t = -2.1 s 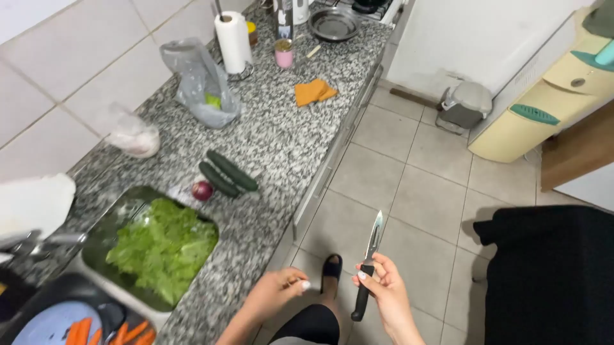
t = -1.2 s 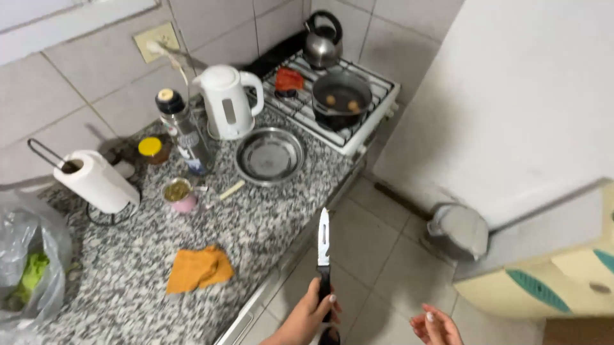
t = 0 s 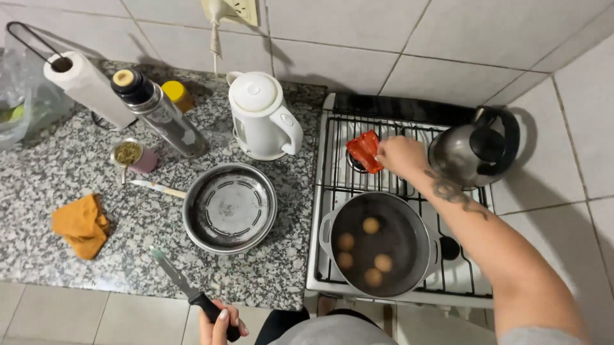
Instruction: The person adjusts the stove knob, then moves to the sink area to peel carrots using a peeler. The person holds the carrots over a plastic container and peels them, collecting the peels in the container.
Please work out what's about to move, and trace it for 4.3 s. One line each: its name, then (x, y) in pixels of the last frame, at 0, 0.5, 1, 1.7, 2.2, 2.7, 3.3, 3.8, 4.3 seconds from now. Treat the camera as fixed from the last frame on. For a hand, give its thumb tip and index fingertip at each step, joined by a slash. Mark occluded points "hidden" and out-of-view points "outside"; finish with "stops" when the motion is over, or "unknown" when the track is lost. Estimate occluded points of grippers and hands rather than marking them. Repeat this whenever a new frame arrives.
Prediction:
black-handled peeler knife: (194, 295) (195, 330) (198, 335) (201, 344) outside outside (212, 335) (215, 329) (212, 335)
red bell pepper piece: (365, 151) (362, 149) (367, 141) (373, 146) (383, 137) (371, 148) (371, 153) (366, 153) (363, 151)
left hand: (224, 311)/(224, 309) (228, 343)/(225, 341) outside outside outside outside outside outside/(244, 344) outside
right hand: (378, 155)/(382, 158) (367, 157)/(374, 159) (361, 156)/(375, 159) (381, 148)/(386, 155) (398, 134)/(398, 141) (384, 144)/(383, 145) (387, 156)/(383, 148) (383, 164)/(383, 159) (367, 155)/(371, 161)

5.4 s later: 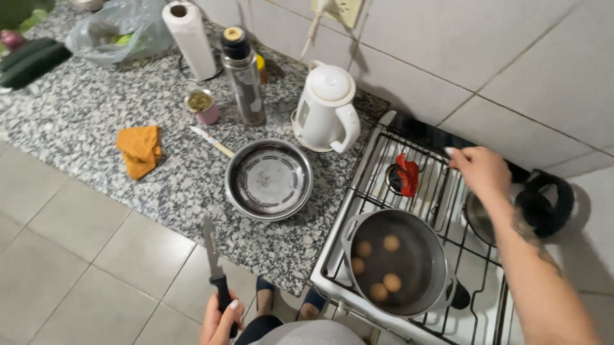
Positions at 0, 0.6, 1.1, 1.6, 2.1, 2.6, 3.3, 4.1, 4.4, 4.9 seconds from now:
black-handled peeler knife: (218, 277) (7, 295) outside outside outside outside outside outside outside outside
left hand: (235, 299)/(238, 298) (19, 321)/(31, 326) outside outside outside outside outside outside outside outside
right hand: (453, 149)/(452, 167) (144, 191)/(144, 181) (108, 134)/(129, 118) outside outside outside outside outside outside outside

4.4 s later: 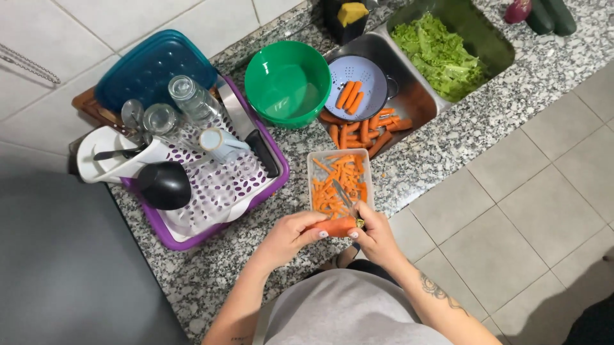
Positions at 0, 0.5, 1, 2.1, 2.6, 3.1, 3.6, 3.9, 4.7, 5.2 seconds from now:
black-handled peeler knife: (355, 214) (345, 215) (351, 213) (370, 199) (371, 214) (345, 221) (378, 189) (344, 232) (342, 225) (368, 201)
whole carrot: (333, 227) (323, 209) (324, 203) (324, 203) (331, 200) (333, 203) (330, 220) (329, 211) (328, 207) (323, 216)
left hand: (326, 229)/(332, 219) (322, 217)/(315, 205) (321, 205)/(324, 194) (325, 225)/(321, 215) (335, 227)/(333, 219) (338, 236)/(333, 231) (329, 248)/(335, 238) (332, 237)/(334, 228) (326, 227)/(328, 223) (323, 235)/(324, 236)
right hand: (346, 231)/(354, 223) (342, 196)/(343, 221) (352, 193)/(345, 218) (364, 214)/(375, 201) (374, 222)/(369, 210) (356, 240)/(346, 220) (381, 207)/(375, 190) (356, 241)/(345, 228) (357, 237)/(348, 225) (372, 216)/(365, 203)

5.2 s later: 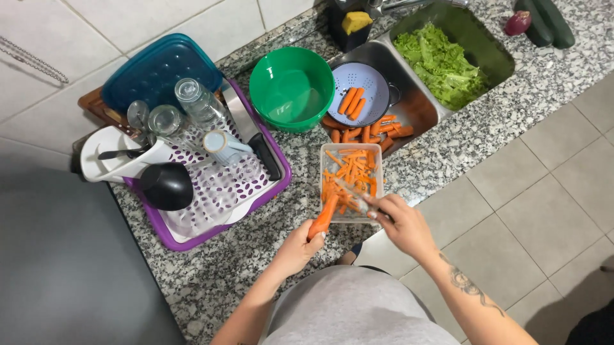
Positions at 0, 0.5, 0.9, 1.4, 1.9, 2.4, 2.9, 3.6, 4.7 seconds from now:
black-handled peeler knife: (368, 202) (379, 192) (345, 226) (370, 200) (372, 194) (342, 230) (372, 197) (387, 203) (427, 204)
whole carrot: (324, 217) (329, 217) (330, 211) (329, 210) (332, 217) (326, 209) (327, 211) (294, 217) (313, 194)
left hand: (323, 235)/(325, 236) (325, 232)/(329, 233) (330, 234)/(332, 229) (324, 223)/(328, 226) (327, 235)/(329, 232) (325, 230)/(329, 220) (325, 226)/(334, 228) (308, 237)/(308, 223) (309, 201)/(305, 188)
right hand: (373, 217)/(365, 204) (382, 206)/(377, 193) (358, 238)/(352, 231) (376, 212)/(366, 197) (378, 208)/(370, 195) (356, 240)/(344, 223) (376, 211)/(369, 195) (378, 207)/(375, 196) (427, 205)/(423, 202)

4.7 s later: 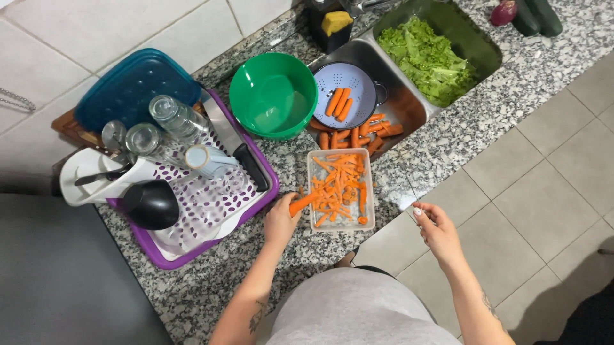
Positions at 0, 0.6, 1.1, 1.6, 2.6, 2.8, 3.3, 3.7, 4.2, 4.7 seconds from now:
black-handled peeler knife: (418, 210) (416, 212) (421, 217) (407, 226) (350, 233) (346, 228) (361, 214) (349, 228) (346, 227) (362, 204)
whole carrot: (303, 202) (305, 194) (295, 202) (327, 197) (328, 207) (330, 214) (318, 219) (321, 221) (315, 222) (316, 216)
left hand: (299, 210)/(295, 197) (302, 201)/(300, 190) (295, 213)/(291, 207) (332, 214)/(324, 199) (343, 223)/(322, 208) (341, 239)/(325, 218) (321, 236)/(314, 225) (324, 240)/(318, 231) (314, 234)/(306, 227) (315, 233)/(312, 233)
right hand: (418, 211)/(414, 207) (415, 216)/(412, 212) (419, 224)/(416, 220) (398, 230)/(400, 219) (356, 243)/(351, 227) (358, 240)/(350, 225) (368, 228)/(363, 213) (357, 234)/(352, 222) (354, 237)/(347, 224) (366, 219)/(363, 206)

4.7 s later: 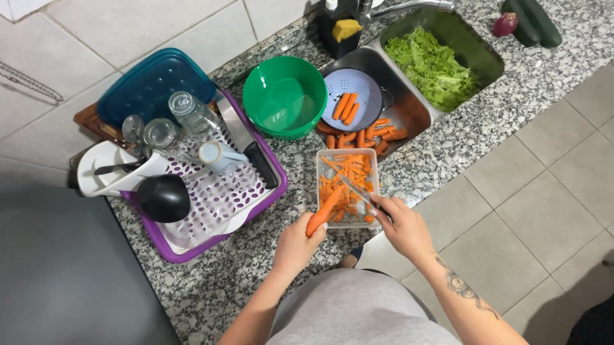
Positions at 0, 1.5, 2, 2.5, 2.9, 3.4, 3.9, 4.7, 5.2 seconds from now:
black-handled peeler knife: (369, 199) (366, 197) (367, 202) (374, 199) (361, 213) (348, 220) (384, 192) (360, 220) (383, 192)
whole carrot: (324, 211) (326, 215) (327, 216) (313, 205) (323, 207) (333, 210) (329, 222) (327, 220) (331, 217)
left hand: (324, 227)/(320, 228) (321, 226)/(318, 228) (319, 224)/(318, 233) (304, 198)/(314, 198) (329, 217)/(331, 209) (329, 226)/(332, 233) (329, 235)/(334, 237) (326, 225)/(332, 227) (328, 230)/(333, 232)
right hand: (373, 213)/(370, 201) (374, 212)/(369, 199) (373, 214)/(368, 199) (373, 207)/(371, 194) (363, 227)/(360, 209) (357, 232)/(354, 222) (385, 202)/(381, 190) (364, 227)/(358, 214) (384, 205)/(380, 192)

